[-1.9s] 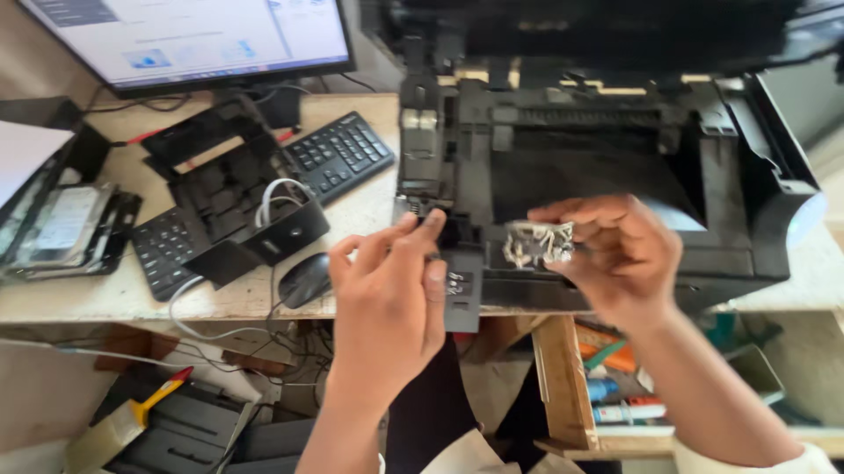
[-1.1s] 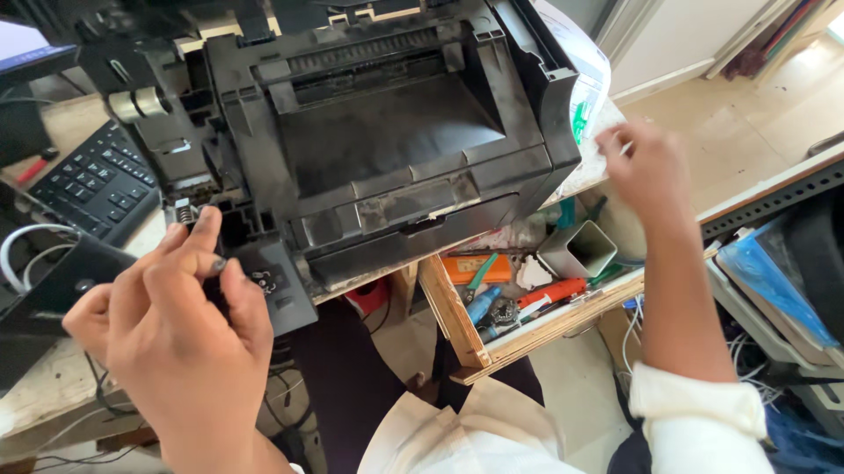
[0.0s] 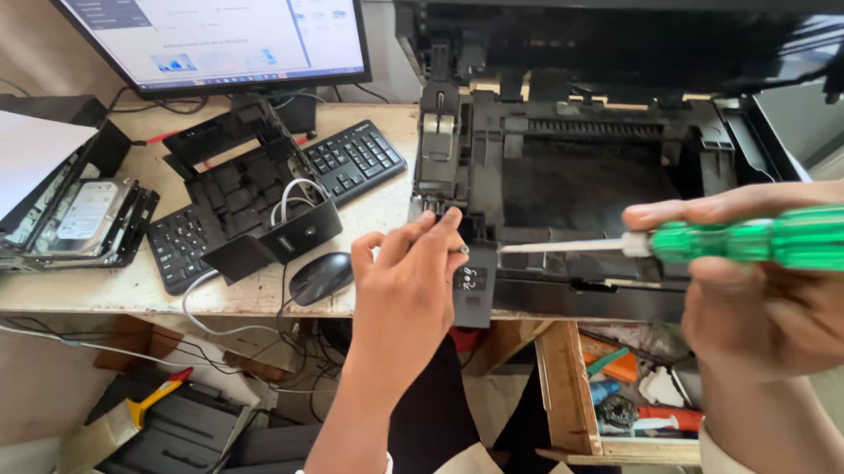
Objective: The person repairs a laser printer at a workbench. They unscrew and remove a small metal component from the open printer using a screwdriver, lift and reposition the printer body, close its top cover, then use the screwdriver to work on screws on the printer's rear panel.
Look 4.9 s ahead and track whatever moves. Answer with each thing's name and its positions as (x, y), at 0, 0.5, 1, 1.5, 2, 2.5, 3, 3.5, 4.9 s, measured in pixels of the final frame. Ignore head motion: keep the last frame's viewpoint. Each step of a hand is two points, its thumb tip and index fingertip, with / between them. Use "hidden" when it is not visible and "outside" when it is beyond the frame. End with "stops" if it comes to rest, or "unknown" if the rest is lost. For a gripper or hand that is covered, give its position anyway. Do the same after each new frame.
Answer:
green-handled screwdriver: (699, 244) (616, 217) (624, 231) (618, 276) (620, 173) (616, 148) (565, 168) (520, 136) (476, 124)
small dark screw: (464, 249) (458, 249) (457, 247) (460, 245) (468, 232) (489, 226) (472, 230) (450, 204) hidden
left hand: (458, 253)/(455, 216) (454, 253)/(446, 216) (452, 253)/(446, 238) (452, 253)/(449, 233) (446, 253)/(450, 213) (428, 255)/(431, 210) (428, 259)/(426, 209) (426, 256)/(424, 203) (426, 255)/(429, 211)
right hand: (727, 248)/(719, 231) (646, 219)/(644, 201) (662, 246)/(652, 233) (676, 275)/(630, 239) (643, 174)/(675, 148) (646, 150)/(652, 138) (584, 192)/(589, 158) (547, 168)/(581, 62) (499, 120)/(493, 59)

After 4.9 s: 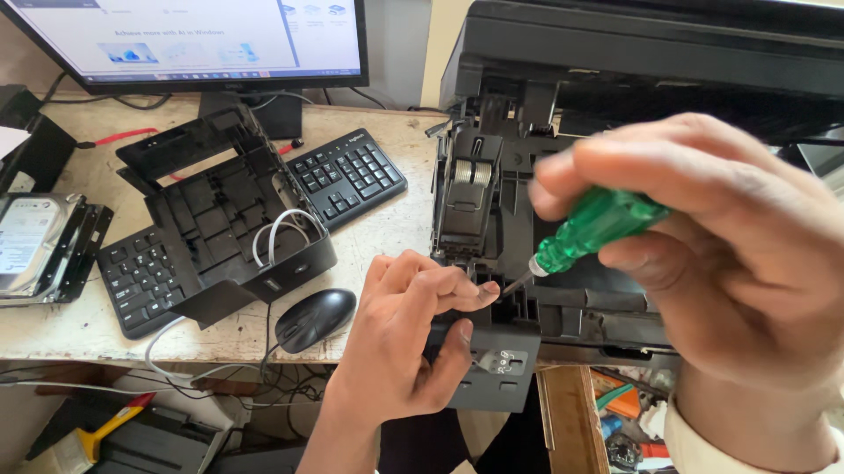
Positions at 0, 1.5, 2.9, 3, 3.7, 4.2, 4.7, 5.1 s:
green-handled screwdriver: (575, 238) (524, 258) (591, 261) (569, 252) (582, 258) (594, 240) (775, 233) outside
small dark screw: hidden hidden hidden hidden hidden hidden (580, 337) outside
left hand: (453, 330)/(463, 287) (454, 317)/(462, 295) (472, 317)/(483, 278) (490, 311)/(498, 275) (519, 293)/(513, 280) (496, 279)/(508, 272) (477, 301)/(499, 280) (469, 300)/(477, 292)
right hand: (597, 226)/(595, 148) (636, 218)/(549, 215) (724, 300)/(599, 214) (542, 305)/(572, 200) (571, 256)/(609, 176) (565, 225)/(629, 142) outside outside

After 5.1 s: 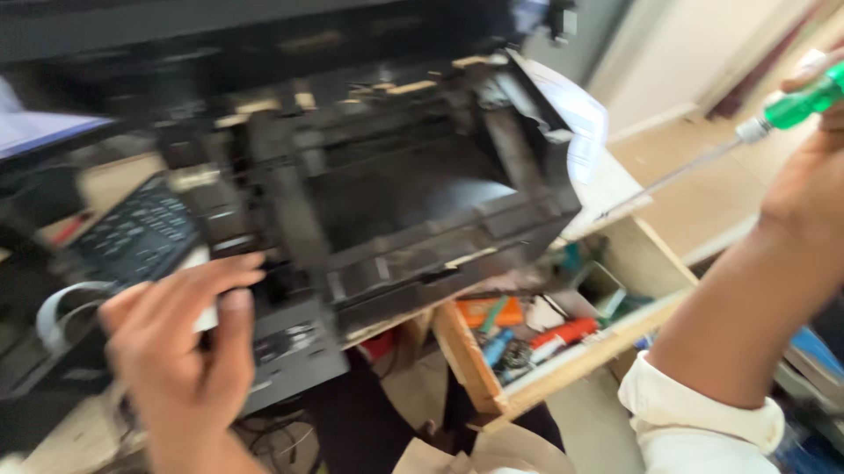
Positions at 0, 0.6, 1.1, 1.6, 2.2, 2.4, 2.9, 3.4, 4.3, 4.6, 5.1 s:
green-handled screwdriver: (781, 115) (605, 157) (607, 165) (640, 164) (647, 167) (644, 169) (640, 170) (681, 134) (378, 127) (394, 149) (372, 144)
small dark screw: (603, 216) (550, 203) (547, 210) hidden hidden hidden hidden hidden hidden hidden hidden
small silver screw: hidden hidden hidden hidden (575, 214) (575, 214) (572, 219) (597, 199) (283, 261) (297, 272) (288, 267)
left hand: (238, 287)/(249, 276) (176, 310)/(181, 305) (166, 318)/(187, 303) (170, 326)/(192, 309) (172, 331)/(205, 301) (176, 329)/(204, 301) (168, 319)/(184, 295) (220, 302)/(221, 296) (220, 286)/(222, 248) (231, 278)/(225, 250) (242, 271)/(227, 258)
right hand: (820, 85)/(825, 62) (626, 131)/(631, 122) (628, 138)/(638, 130) (671, 132)/(675, 125) (677, 139)/(688, 130) (671, 138)/(682, 130) (669, 138)/(679, 129) (725, 98)/(733, 83) (425, 99)/(405, 71) (431, 127)/(412, 103) (420, 108)/(400, 82)

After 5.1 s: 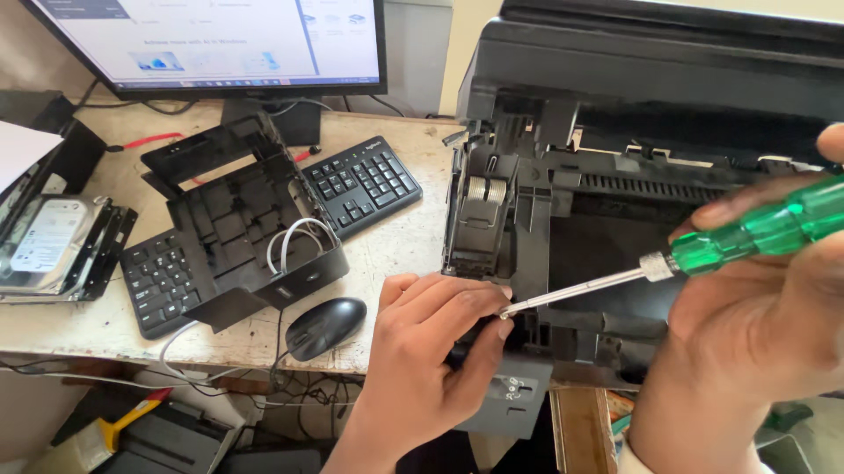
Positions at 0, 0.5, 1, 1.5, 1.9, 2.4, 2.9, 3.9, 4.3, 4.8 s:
green-handled screwdriver: (702, 252) (704, 275) (695, 394) (682, 335) (667, 267) (607, 272) (593, 264) (581, 265) (587, 265) (571, 280)
left hand: (501, 323)/(499, 307) (496, 330)/(496, 321) (492, 328)/(498, 318) (493, 331)/(498, 321) (470, 335)/(507, 290) (466, 337)/(502, 294) (467, 336)/(506, 300) stops
right hand: (830, 256)/(788, 201) outside/(780, 270) (738, 419)/(758, 386) (660, 340)/(758, 284) (667, 269)/outside (585, 288)/(689, 180) (627, 229)/(629, 150) (579, 233)/(593, 145) (564, 244)/(575, 166) (574, 267)/(589, 177)

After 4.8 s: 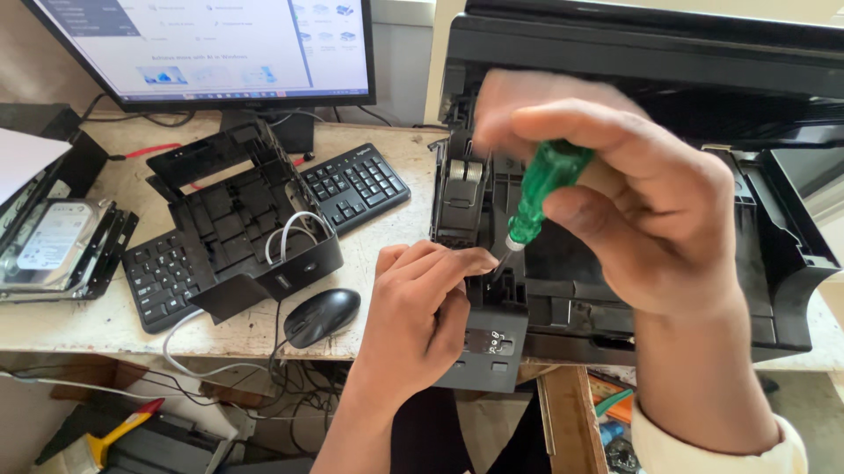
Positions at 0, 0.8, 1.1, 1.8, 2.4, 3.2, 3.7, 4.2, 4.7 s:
green-handled screwdriver: (533, 207) (537, 218) (533, 220) (485, 248) (509, 237) (500, 231) (557, 173) (516, 214) (497, 236)
left hand: (453, 295)/(489, 261) (465, 286)/(489, 262) (503, 272)/(501, 264) (494, 295)/(496, 255) (461, 309)/(488, 227) (457, 302)/(480, 236) (464, 303)/(483, 236) (469, 296)/(489, 247) (468, 295)/(489, 252)
right hand: (533, 194)/(542, 125) (510, 223)/(513, 173) (507, 121)/(517, 116) (535, 108)/(523, 142) (655, 157)/(582, 176) (606, 143)/(559, 164) (660, 147)/(613, 200) (573, 172)/(532, 216) (501, 148)/(461, 167)

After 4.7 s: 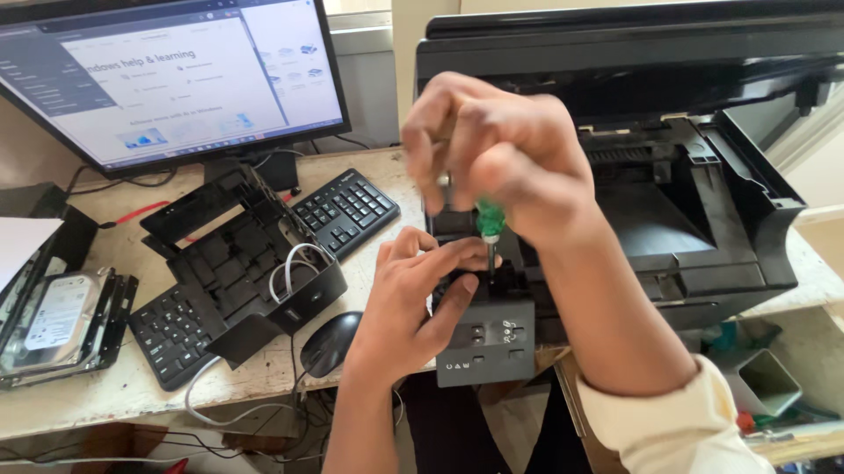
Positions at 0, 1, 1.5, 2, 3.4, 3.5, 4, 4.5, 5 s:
green-handled screwdriver: (491, 216) (501, 216) (504, 216) (516, 231) (520, 177) (518, 226) (514, 230) (523, 201) (529, 223)
left hand: (473, 286)/(484, 243) (501, 282)/(493, 253) (494, 266)/(494, 261) (484, 268)/(497, 272) (484, 270)/(503, 271) (486, 266)/(502, 274) (486, 266)/(503, 270) (489, 263)/(503, 266) (493, 261)/(505, 265)
right hand: (481, 140)/(448, 164) (550, 129)/(515, 153) (554, 92)/(522, 160) (613, 123)/(589, 175) (581, 140)/(572, 204) (663, 97)/(619, 175) (663, 122)/(606, 184) (554, 131)/(559, 188) (555, 95)/(529, 162)

